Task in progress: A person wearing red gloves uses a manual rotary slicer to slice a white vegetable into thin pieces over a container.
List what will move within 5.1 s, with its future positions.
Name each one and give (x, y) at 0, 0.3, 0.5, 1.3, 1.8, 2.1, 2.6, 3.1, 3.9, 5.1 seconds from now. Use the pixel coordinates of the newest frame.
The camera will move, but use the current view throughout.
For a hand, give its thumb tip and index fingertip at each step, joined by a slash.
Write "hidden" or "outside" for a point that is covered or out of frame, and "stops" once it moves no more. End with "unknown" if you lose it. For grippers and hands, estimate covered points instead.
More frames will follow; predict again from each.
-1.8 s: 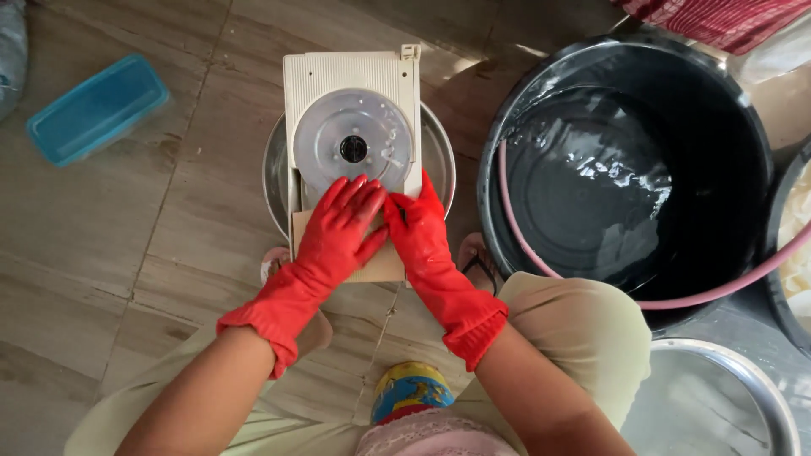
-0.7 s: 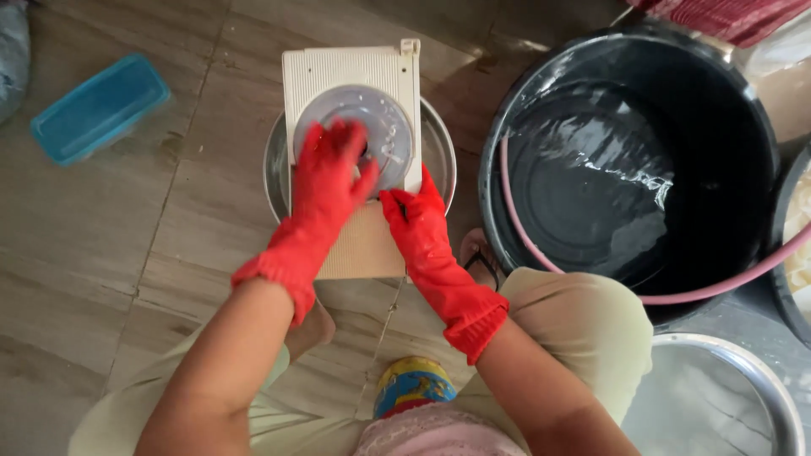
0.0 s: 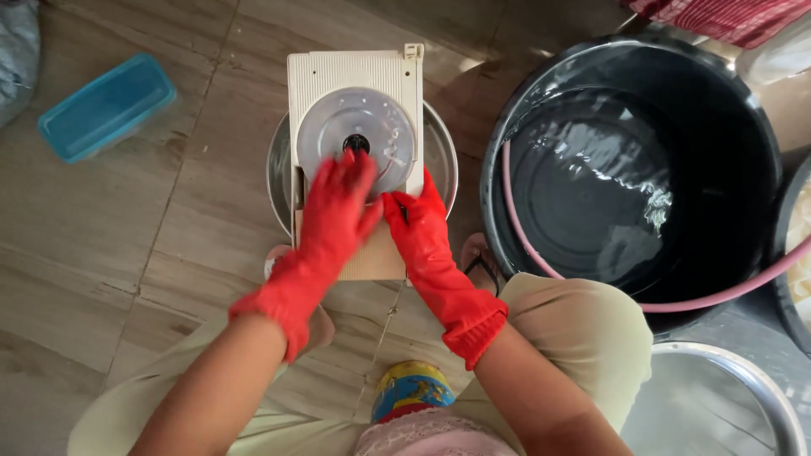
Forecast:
left hand: (380, 200)/(371, 165) (364, 146)/(342, 108) (391, 211)/(385, 175) (369, 151)/(356, 116) (375, 160)/(364, 127) (375, 161)/(366, 125) (364, 145)/(341, 110) (368, 146)/(354, 108) (367, 153)/(355, 113) (389, 212)/(391, 177)
right hand: (382, 190)/(415, 157) (380, 192)/(413, 158) (384, 189)/(417, 157) (385, 196)/(417, 161) (385, 194)/(418, 158) (385, 206)/(385, 193) (386, 203)/(385, 193) (387, 202)/(387, 192) (385, 205)/(385, 194) (386, 208)/(385, 199)

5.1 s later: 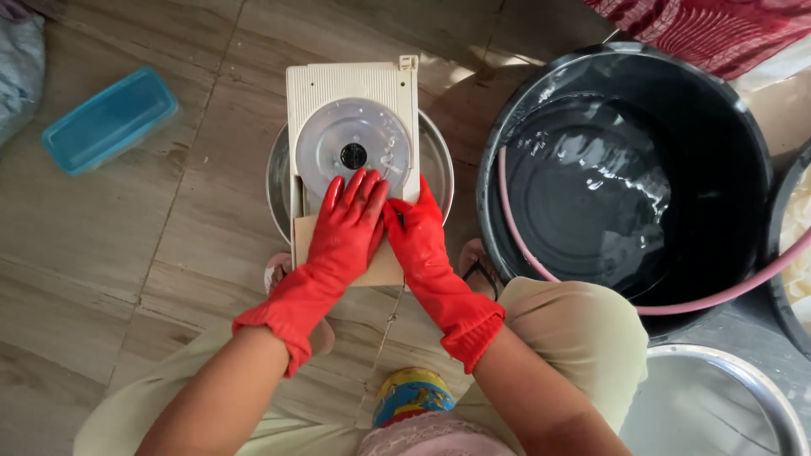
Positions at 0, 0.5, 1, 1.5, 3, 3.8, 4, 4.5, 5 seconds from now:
left hand: (385, 217)/(387, 183) (349, 133)/(336, 113) (372, 170)/(364, 132) (360, 153)/(338, 114) (359, 163)/(342, 128) (367, 154)/(344, 115) (375, 201)/(363, 157) (384, 209)/(372, 168) (384, 219)/(369, 179)
right hand: (383, 213)/(381, 204) (382, 210)/(383, 202) (382, 211)/(381, 201) (381, 208)/(380, 200) (378, 198)/(413, 163) (381, 200)/(413, 167) (380, 200)/(411, 168) (381, 200)/(397, 178) (381, 199)/(408, 166)

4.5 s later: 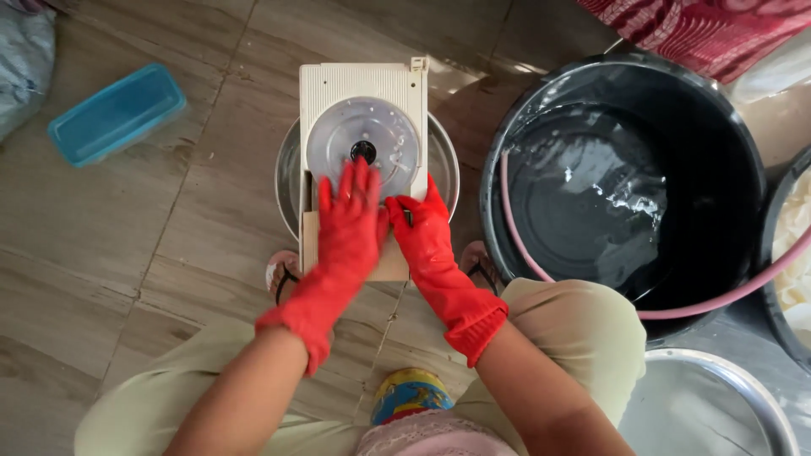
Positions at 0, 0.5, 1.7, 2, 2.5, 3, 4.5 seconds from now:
small white vegetable end piece: hidden hidden hidden hidden (450, 184) (699, 339) hidden
left hand: (387, 210)/(378, 169) (387, 219)/(375, 179) (388, 246)/(377, 212) (389, 256)/(392, 238) (462, 225)/(428, 165) (417, 229)/(400, 189) (403, 216)/(409, 184)
right hand: (385, 201)/(402, 180) (386, 200)/(412, 168) (398, 207)/(408, 180) (424, 198)/(431, 177) (458, 163)/(449, 158) (712, 322)/(717, 308) (610, 366)/(628, 368)

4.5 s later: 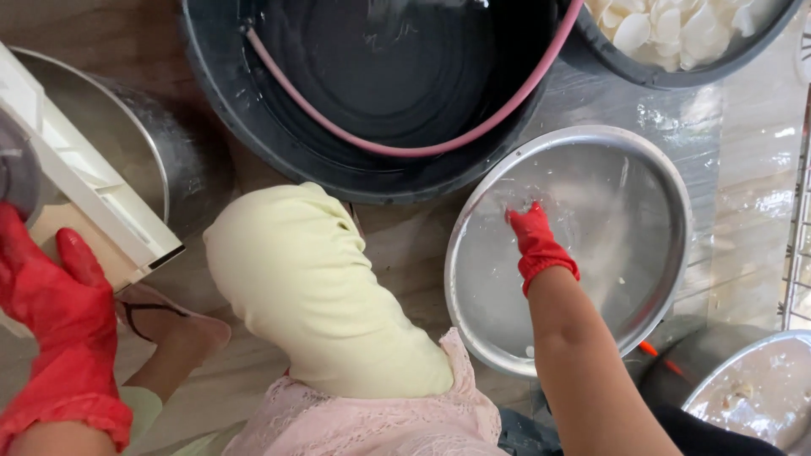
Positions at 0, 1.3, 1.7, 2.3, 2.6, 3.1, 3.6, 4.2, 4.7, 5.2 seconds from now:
long peeled white vegetable: hidden (512, 268) (473, 259) (510, 224) (543, 194) (227, 184) (68, 348) (73, 300) (90, 359) (102, 310)
right hand: (507, 214)/(530, 202) (507, 288)/(535, 278) (463, 268)/(478, 253) (542, 209)/(521, 197) (577, 188)/(549, 171) (200, 249)/(222, 154) outside/(8, 326) (8, 321)/(23, 268) outside outside/(8, 313)

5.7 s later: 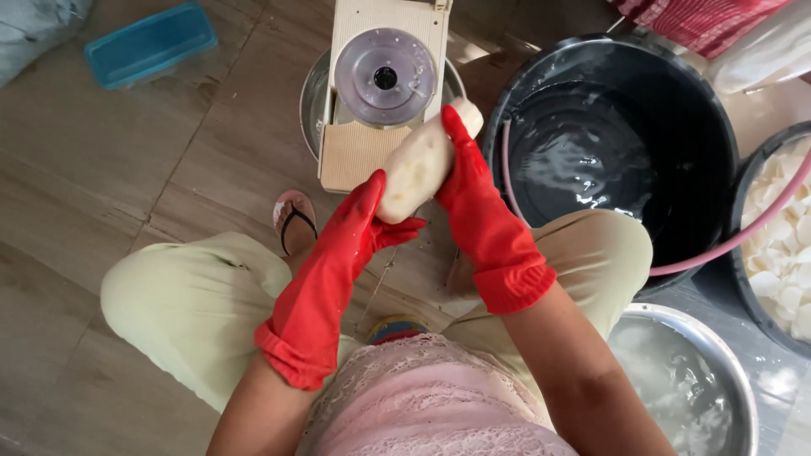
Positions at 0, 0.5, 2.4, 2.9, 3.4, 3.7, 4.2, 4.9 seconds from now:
long peeled white vegetable: (424, 161) (384, 124) (399, 177) (367, 150) (363, 138) (377, 144) (399, 135) (362, 175)
left hand: (386, 182)/(392, 186) (387, 130)/(404, 127) (388, 206)/(372, 171) (395, 175)/(346, 112) (401, 150)/(347, 106) (421, 157)/(367, 111) (424, 171)/(388, 107) (373, 200)/(341, 151)
right hand: (448, 102)/(439, 119) (356, 152)/(388, 85) (436, 126)/(421, 119) (428, 125)/(397, 139) (413, 149)/(409, 146) (403, 162)/(402, 134) (410, 163)/(413, 122) (418, 166)/(413, 149)

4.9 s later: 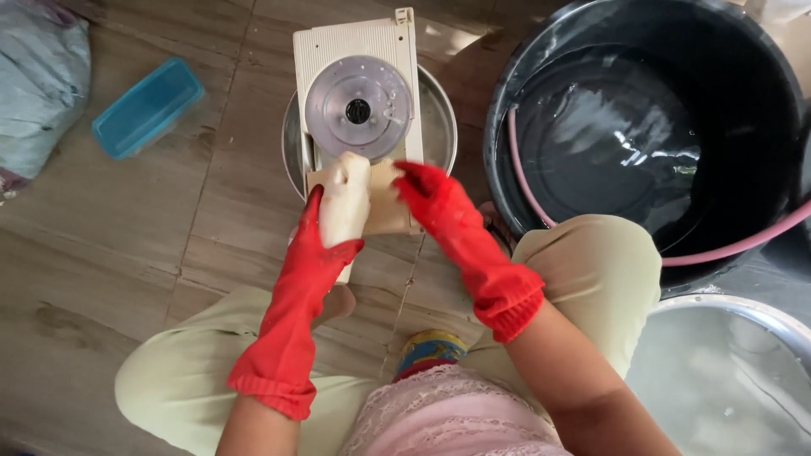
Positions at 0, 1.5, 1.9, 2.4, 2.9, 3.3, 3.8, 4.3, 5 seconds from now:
long peeled white vegetable: (345, 209) (349, 210) (350, 227) (351, 217) (353, 197) (349, 223) (348, 219) (349, 218) (351, 155)
left hand: (359, 234)/(320, 188) (357, 244)/(351, 204) (357, 259)/(357, 222) (360, 249)/(359, 213) (362, 238)/(361, 200) (356, 259)/(354, 219) (355, 256)/(350, 214) (356, 254)/(351, 213) (356, 197)/(349, 155)
right hand: (399, 189)/(393, 170) (388, 176)/(382, 165) (389, 180)/(381, 166) (385, 177)/(381, 162) (384, 175)/(381, 162) (383, 175)/(377, 164) (381, 174)/(382, 153) (383, 175)/(381, 160) (386, 178)/(380, 169)

